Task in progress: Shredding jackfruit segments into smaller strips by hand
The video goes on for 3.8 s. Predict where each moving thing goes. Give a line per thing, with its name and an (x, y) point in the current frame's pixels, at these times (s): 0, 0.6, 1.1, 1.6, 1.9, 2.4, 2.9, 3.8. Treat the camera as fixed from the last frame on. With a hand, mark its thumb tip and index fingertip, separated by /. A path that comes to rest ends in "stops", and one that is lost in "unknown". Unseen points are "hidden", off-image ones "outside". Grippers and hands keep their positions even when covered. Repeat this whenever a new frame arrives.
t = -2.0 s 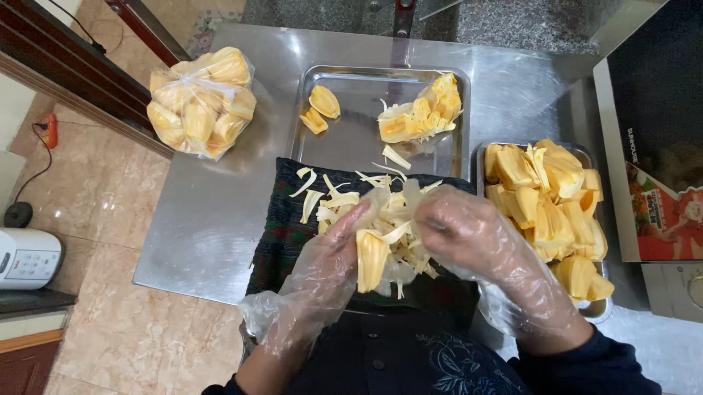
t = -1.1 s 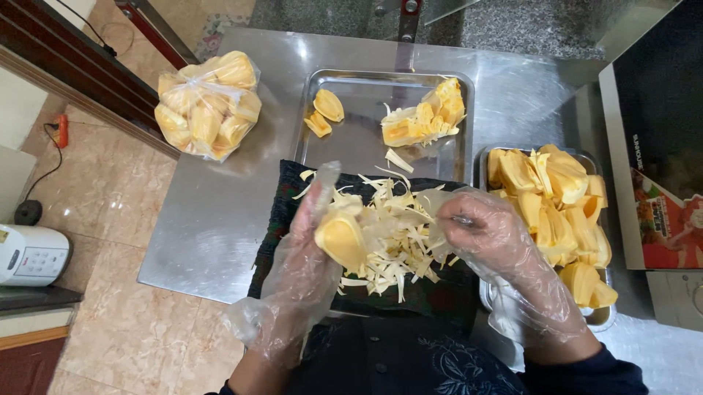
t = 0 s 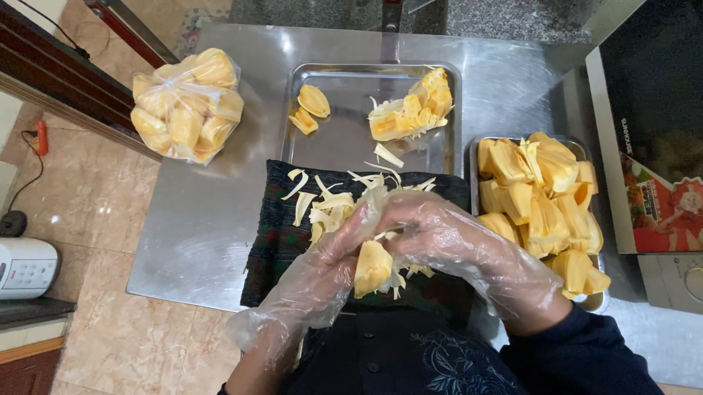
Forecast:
yellow jackfruit pod: (372, 268) (339, 234) (325, 239) (353, 228) (356, 228) (356, 228) (363, 230) (364, 247)
left hand: (367, 260)/(368, 205) (332, 261)/(330, 199) (308, 219)/(327, 190) (332, 230)/(343, 202) (337, 233)/(340, 205) (347, 233)/(343, 207) (354, 238)/(347, 217) (356, 247)/(359, 224)
right hand: (391, 249)/(359, 245) (406, 232)/(409, 198) (393, 239)/(394, 208) (380, 240)/(368, 222) (386, 236)/(379, 230) (382, 245)/(381, 236) (391, 240)/(389, 237) (414, 234)/(401, 230)

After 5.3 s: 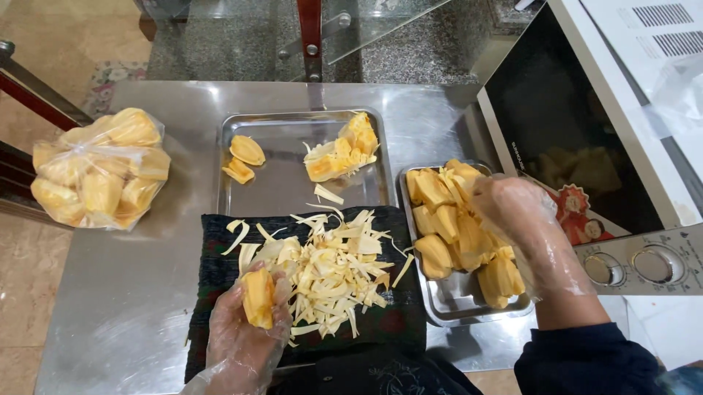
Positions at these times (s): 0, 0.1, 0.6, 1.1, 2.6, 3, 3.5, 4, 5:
yellow jackfruit pod: (258, 297) (259, 296) (262, 288) (250, 280) (242, 281) (254, 278) (274, 264) (312, 246) (480, 278)
left hand: (243, 282)/(261, 266) (245, 281)/(263, 266) (245, 280)/(261, 261) (217, 277)/(237, 254) (210, 277)/(232, 259) (226, 271)/(246, 254) (253, 256)/(269, 236) (295, 234)/(313, 216) (385, 257)/(355, 200)
right hand: (488, 194)/(488, 202) (490, 199)/(481, 195) (455, 202)/(451, 200) (366, 248)/(345, 205) (337, 267)/(339, 257) (362, 252)/(362, 248) (378, 265)/(371, 269) (385, 279)/(382, 240) (481, 277)/(484, 282)

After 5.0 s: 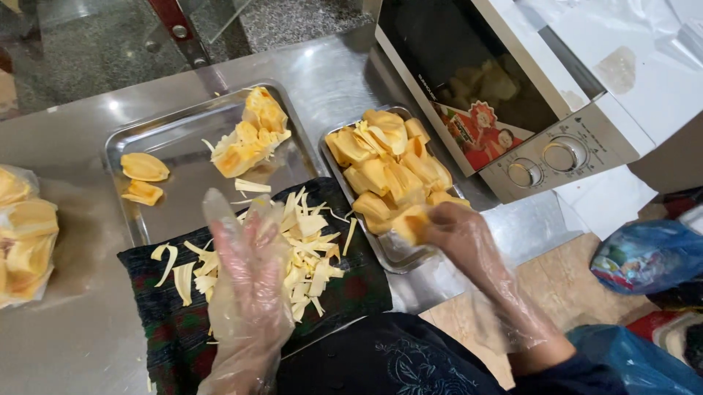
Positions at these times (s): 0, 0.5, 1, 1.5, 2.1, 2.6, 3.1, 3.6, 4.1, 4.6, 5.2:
yellow jackfruit pod: (411, 225) (412, 228) (387, 243) stops
jackfruit segment with white fibers: (238, 153) (238, 153) (238, 153) (238, 153) (263, 136) (267, 137) (251, 143) (274, 152) (286, 142) (279, 147) (287, 154)
fibrous jackfruit chunk: (265, 113) (265, 113) (265, 113) (260, 123) (271, 115) (264, 113) (258, 120) (255, 123) (257, 119) (262, 123) (256, 125)
left hand: (276, 251)/(223, 201) (249, 240)/(231, 215) (238, 292)/(181, 259) (126, 277)/(143, 253) (247, 134)/(232, 125) (247, 140)/(225, 137) (238, 156)/(202, 139) (253, 170)/(227, 161) (270, 167)/(265, 165) (265, 170)/(264, 167) (272, 168)/(248, 156)
right hand: (408, 225)/(415, 227) (409, 228)/(420, 219) (348, 181)/(351, 147) (250, 122)/(224, 107) (247, 121)/(237, 99) (255, 122)/(248, 99) (251, 138)/(243, 112) (248, 128)/(238, 106) (255, 118)/(243, 101) (271, 117)/(254, 98) (268, 132)/(243, 117)

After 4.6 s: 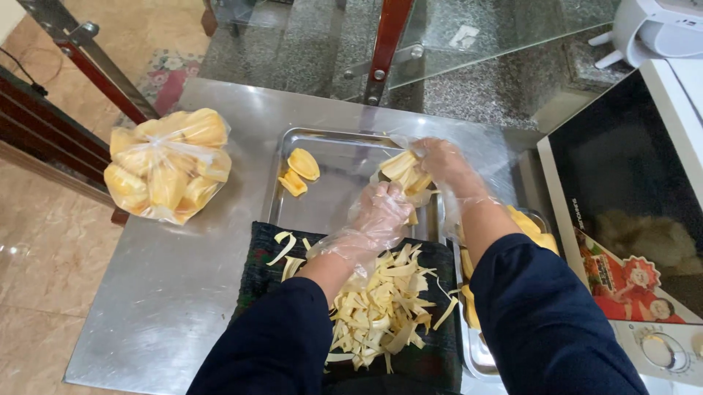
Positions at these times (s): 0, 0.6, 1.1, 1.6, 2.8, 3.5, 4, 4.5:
jackfruit segment with white fibers: (413, 194) (411, 201) (405, 207) (372, 213) (335, 258) (380, 255) (388, 248) (365, 260)
fibrous jackfruit chunk: (402, 167) (405, 168) (413, 170) (411, 179) stops
left hand: (413, 214)/(412, 211) (407, 212)/(393, 192) (393, 232)/(391, 212) (380, 221)/(354, 175) (310, 234)/(337, 217) (364, 220)/(374, 211) (344, 257)/(329, 231) (370, 295)/(343, 243)
right hand: (420, 168)/(413, 146) (416, 180)/(402, 159) (414, 176)/(409, 152) (390, 212)/(382, 140) (414, 285)/(408, 228) (377, 293)/(380, 230) (406, 267)/(421, 212) (403, 297)/(393, 256)

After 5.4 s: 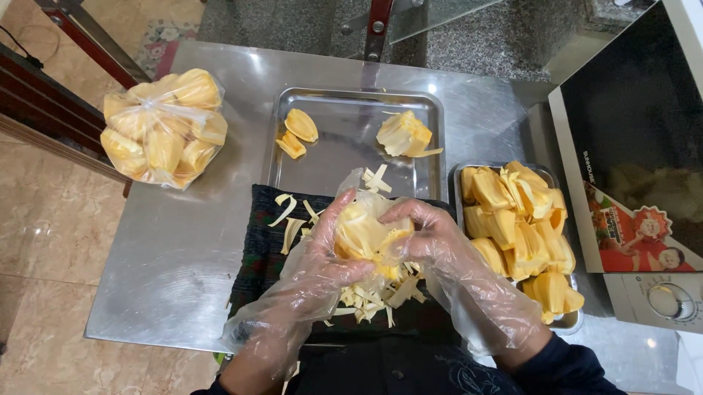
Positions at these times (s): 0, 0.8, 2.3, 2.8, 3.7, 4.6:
jackfruit segment with white fibers: (369, 233) (360, 243) (363, 253) (369, 257) (375, 255) (364, 244)
left hand: (372, 271)/(351, 193) (341, 270)/(350, 185) (349, 263)/(350, 193) (368, 254)/(371, 213) (372, 250)/(375, 210) (356, 243)/(372, 200)
right hand: (391, 248)/(386, 215) (429, 204)/(396, 199) (386, 248)/(369, 232) (390, 255)/(378, 233) (396, 254)/(384, 233) (415, 224)/(424, 220)

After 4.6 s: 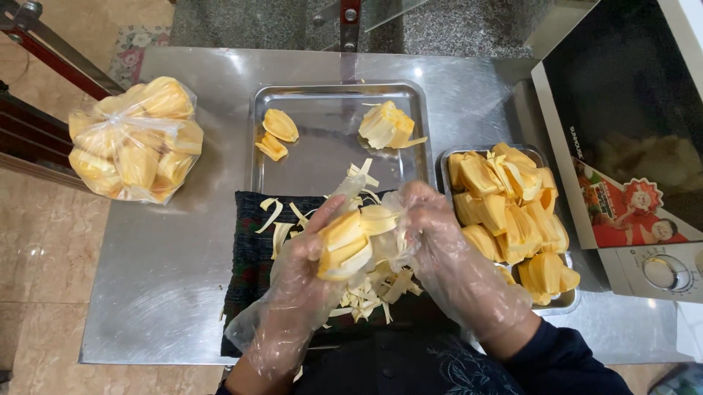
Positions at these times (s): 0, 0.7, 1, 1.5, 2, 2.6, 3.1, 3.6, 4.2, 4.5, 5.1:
jackfruit segment with white fibers: (345, 245) (324, 230) (319, 218) (338, 213) (343, 224) (321, 210) (337, 208) (339, 222) (347, 228) (345, 226) (310, 210)
left hand: (333, 247)/(351, 198) (309, 222)/(323, 197) (287, 214)/(296, 192) (344, 243)/(335, 201) (334, 240)/(331, 211) (311, 220)/(300, 181) (322, 228)/(311, 174) (341, 251)/(311, 182) (344, 257)/(321, 195) (337, 255)/(319, 195) (310, 227)/(294, 177)
right hand: (396, 219)/(405, 214) (397, 228)/(384, 203) (362, 249)/(364, 228) (365, 225)/(354, 207) (369, 229)/(366, 227) (353, 242)/(369, 210) (361, 229)/(359, 204) (371, 224)/(368, 220) (382, 237)/(373, 227) (383, 232)/(374, 221) (394, 222)/(388, 204)

